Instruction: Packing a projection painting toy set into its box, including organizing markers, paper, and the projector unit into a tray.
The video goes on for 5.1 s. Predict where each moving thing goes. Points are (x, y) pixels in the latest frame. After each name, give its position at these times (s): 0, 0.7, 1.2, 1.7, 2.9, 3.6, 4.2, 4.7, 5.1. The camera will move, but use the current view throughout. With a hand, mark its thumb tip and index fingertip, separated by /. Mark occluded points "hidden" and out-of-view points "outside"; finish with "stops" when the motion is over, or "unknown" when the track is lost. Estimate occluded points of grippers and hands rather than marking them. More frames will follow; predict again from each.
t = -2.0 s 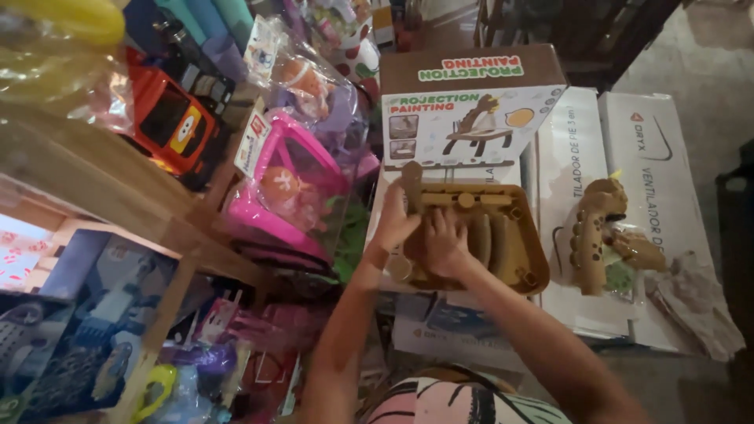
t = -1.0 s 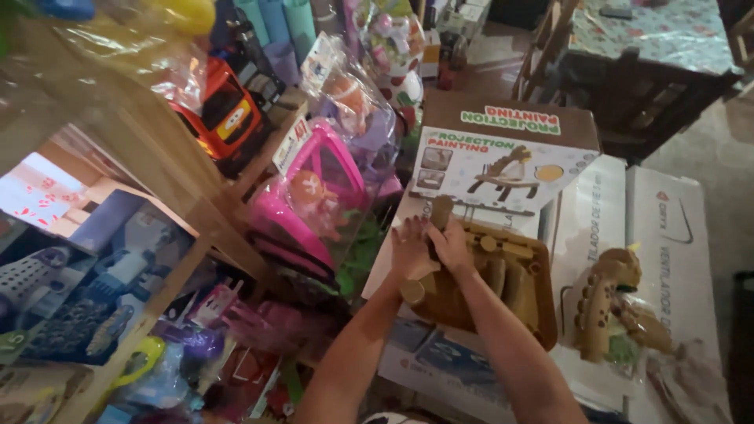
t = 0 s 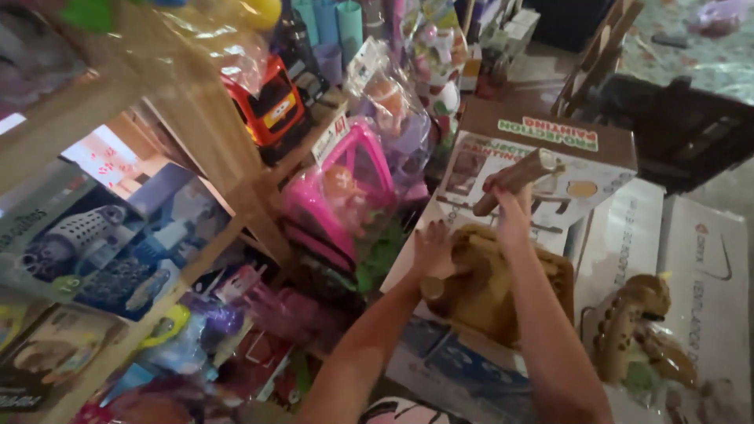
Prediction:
curved brown table leg: (515, 179) (514, 281) (503, 280) (498, 296) stops
curved brown table leg: (432, 289) (432, 289) (430, 289) (431, 287) (445, 288) (512, 256) (491, 275) (472, 277) (482, 278)
left hand: (471, 269)/(458, 227) (443, 253)/(443, 223) (440, 278)/(446, 259) (448, 322)/(451, 270) (438, 301)/(438, 272) (452, 304)/(451, 275) (487, 306)/(474, 270) (478, 291)/(466, 270) (484, 298)/(474, 279)
right hand: (495, 183)/(502, 176) (501, 294)/(528, 262) (459, 314)/(460, 289) (465, 310)/(463, 289) (417, 284)/(427, 282) (487, 261)/(511, 234) (511, 288)/(528, 272) (524, 286)/(546, 265) (547, 334)/(569, 309)

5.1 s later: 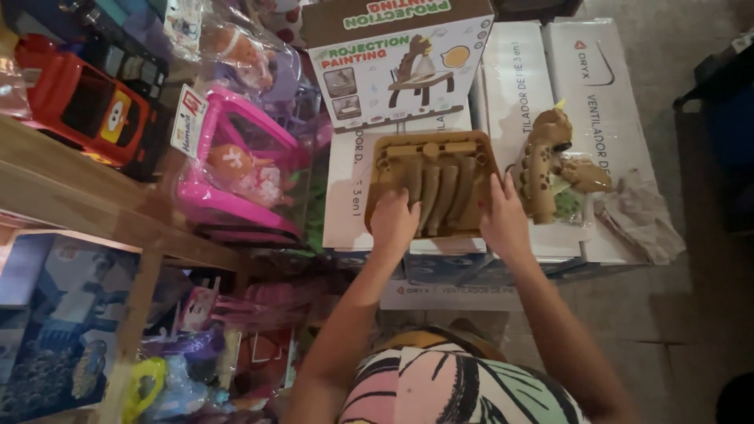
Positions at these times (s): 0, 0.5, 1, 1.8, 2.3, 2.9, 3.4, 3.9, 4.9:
brown plastic tray: (432, 185) (436, 186) (460, 178) (553, 176) (606, 126) (616, 23) (589, 35) (600, 96) (594, 128)
curved brown table leg: (412, 186) (723, 104) stops
brown animal-shaped projector: (541, 161) (541, 161) (541, 161) hidden hidden (560, 152) (585, 173) (682, 62) (644, 93)
left hand: (419, 203)/(405, 190) (382, 203)/(375, 186) (374, 196)/(377, 172) (452, 127)/(437, 125) (549, 122)/(511, 98) (549, 13)/(522, 6) (538, 22)/(510, 14) (534, 83)/(518, 68) (525, 114)/(516, 97)
right hand: (484, 207)/(493, 175) (491, 213)/(499, 185) (534, 221)/(544, 178) (594, 239)/(590, 197) (579, 208)/(596, 181) (544, 203)/(553, 157) (599, 247)/(608, 195) (694, 138)/(708, 115) (625, 146)/(659, 123)

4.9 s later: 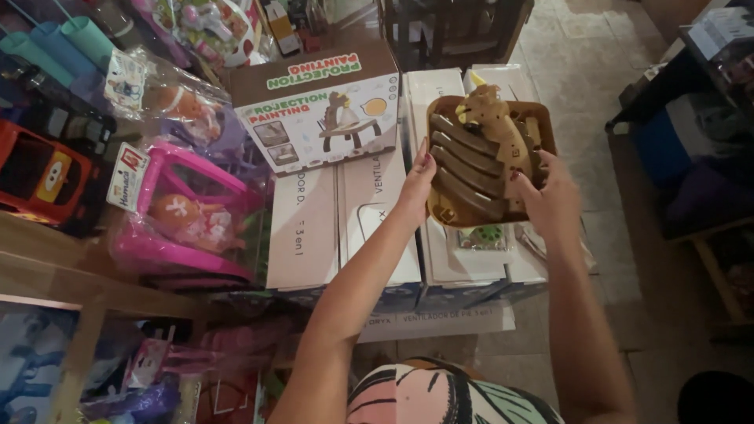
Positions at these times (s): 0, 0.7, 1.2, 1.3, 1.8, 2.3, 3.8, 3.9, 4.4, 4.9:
brown plastic tray: (489, 161) (489, 132) (484, 127) (483, 125) (486, 128) (479, 132) (485, 139) (477, 145) (484, 186) (485, 193)
brown animal-shaped projector: (501, 135) (492, 110) (492, 110) (492, 110) (492, 110) (492, 110) (492, 110) (492, 110) hidden hidden
small brown plastic piece: hidden (504, 203) (489, 200) (486, 205) (460, 169) (456, 170) (461, 251) stops
clear bag of markers and discs: (482, 237) (482, 237) (482, 237) (482, 237) (482, 237) (482, 237) (551, 226) (524, 190) (481, 166) (458, 192)
white paper pad: (456, 232) (456, 232) (456, 232) (456, 232) (456, 232) (456, 232) (534, 236) (512, 198) (477, 175) (455, 199)
left hand: (432, 152)/(427, 137) (429, 125)/(422, 110) (429, 121)/(419, 109) (427, 119)/(417, 108) (434, 130)/(422, 116) (425, 128)/(414, 117) (428, 136)/(429, 122) (434, 139)/(427, 126) (424, 172)/(420, 154) (419, 177)/(419, 164)
right hand: (513, 176)/(540, 155) (500, 219)/(514, 194) (500, 219)/(499, 195) (504, 228)/(499, 204) (466, 186)/(466, 158) (488, 188)/(482, 181) (563, 251)/(545, 196) (540, 221)/(541, 173) (466, 185)/(511, 133) (496, 175)/(530, 167)

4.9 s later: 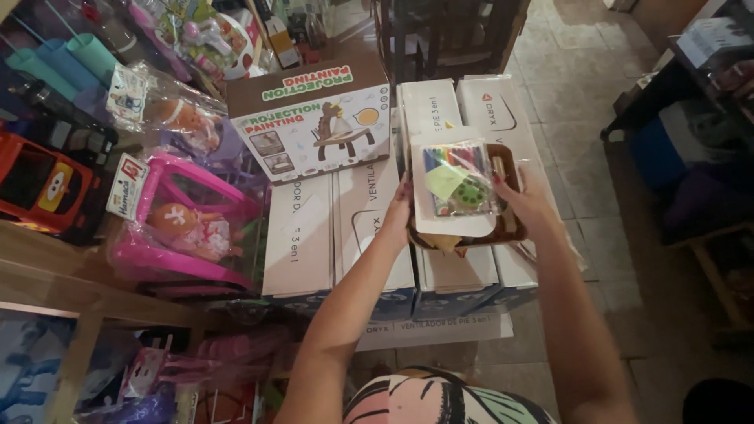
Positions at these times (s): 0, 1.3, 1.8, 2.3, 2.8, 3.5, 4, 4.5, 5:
brown plastic tray: (471, 197) (455, 208) (461, 206) stops
projection painting box: (311, 118) (311, 118) (311, 118) (311, 134) (315, 169) (308, 206) stops
left hand: (409, 182)/(410, 170) (403, 163)/(399, 144) (386, 118)/(385, 46) (342, 133)/(376, 75) (355, 188)/(347, 135) (341, 259)/(337, 243) (347, 270)/(338, 252) (344, 265)/(338, 250) (350, 263)/(342, 249)
right hand: (482, 179)/(517, 171) (493, 183)/(508, 168) (423, 148)/(442, 126) (373, 154)/(399, 116) (343, 184)/(395, 154) (351, 261)/(352, 225) (362, 267)/(352, 242) (367, 257)/(354, 240) (367, 260)/(354, 243)

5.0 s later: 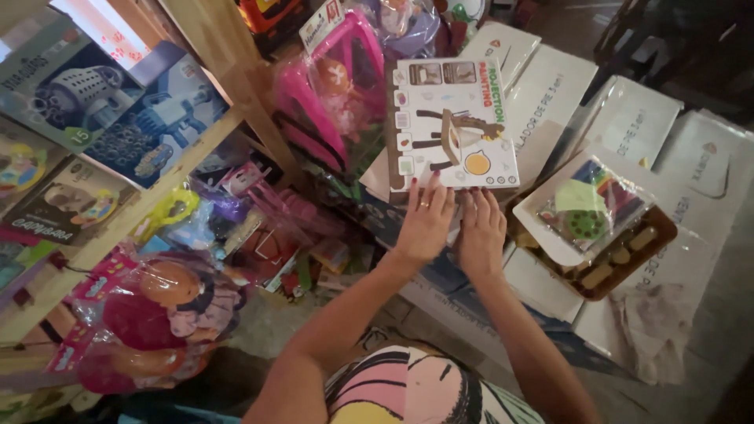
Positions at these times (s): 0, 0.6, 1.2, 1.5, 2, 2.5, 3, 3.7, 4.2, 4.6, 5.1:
brown plastic tray: (598, 232) (598, 232) (598, 232) (598, 232) (598, 232) (598, 232) (598, 232) (590, 243) stops
clear bag of markers and discs: (588, 205) (588, 205) (588, 205) (588, 205) (588, 205) (588, 205) (588, 205) (588, 205) (588, 205) (534, 176) (551, 213)
white paper pad: (582, 208) (582, 208) (582, 208) (582, 208) (582, 208) (582, 208) (582, 208) (582, 208) (582, 208) (580, 206) (607, 225)
projection painting box: (451, 130) (430, 136) (423, 139) (426, 147) (424, 139) (427, 126) (432, 122) (432, 120) (434, 130) stops
left hand: (450, 206)/(452, 190) (426, 194)/(427, 155) (384, 211)/(393, 162) (353, 213)/(361, 171) (365, 208)/(379, 188) (409, 180)/(425, 175) (405, 170)/(426, 167) (398, 165)/(420, 162) (485, 205)/(496, 198) (514, 240)/(547, 206) (582, 262)/(605, 259)
right hand: (465, 215)/(466, 192) (457, 240)/(459, 221) (472, 190)/(505, 161) (496, 186)/(497, 172) (506, 169)/(510, 145) (441, 240)/(445, 230) (573, 286)/(611, 301) (606, 308)/(625, 294) (599, 310)/(626, 289) (601, 312)/(630, 292) (602, 310)/(630, 293)

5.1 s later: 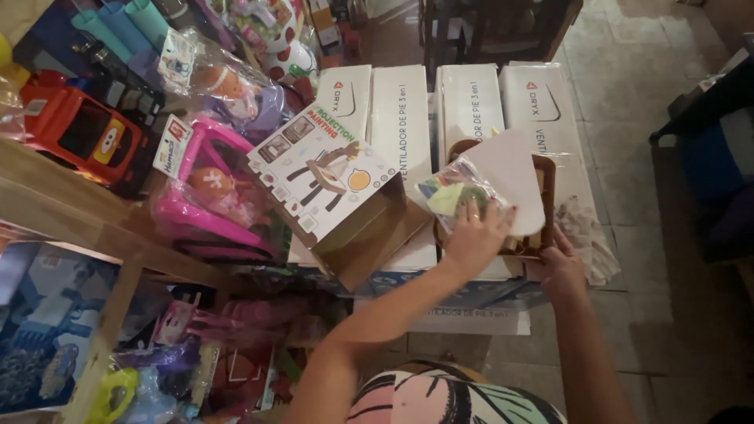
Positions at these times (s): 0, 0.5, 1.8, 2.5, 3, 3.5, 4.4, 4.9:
brown plastic tray: (500, 203) (496, 203) (492, 204) (495, 205) (496, 203) (501, 202) (386, 303) (408, 279)
clear bag of markers and discs: (457, 197) (458, 197) (509, 190) (494, 195) (491, 197) (493, 200) (370, 328) (402, 299)
white paper pad: (501, 184) (500, 192) (517, 195) (502, 196) (500, 196) (508, 194) (399, 291) (419, 266)
left hand: (502, 221)/(515, 209) (492, 232)/(501, 221) (517, 234)/(531, 229) (477, 198)/(461, 176) (482, 202)/(445, 183) (486, 200)/(435, 183) (388, 337)/(337, 300) (411, 313)/(362, 270)
right hand: (540, 247)/(550, 222) (555, 219)/(560, 213) (548, 224)/(561, 204) (526, 224)/(541, 203) (540, 234)/(550, 232) (564, 244)/(566, 226) (465, 296)/(452, 270) (489, 275)/(476, 247)

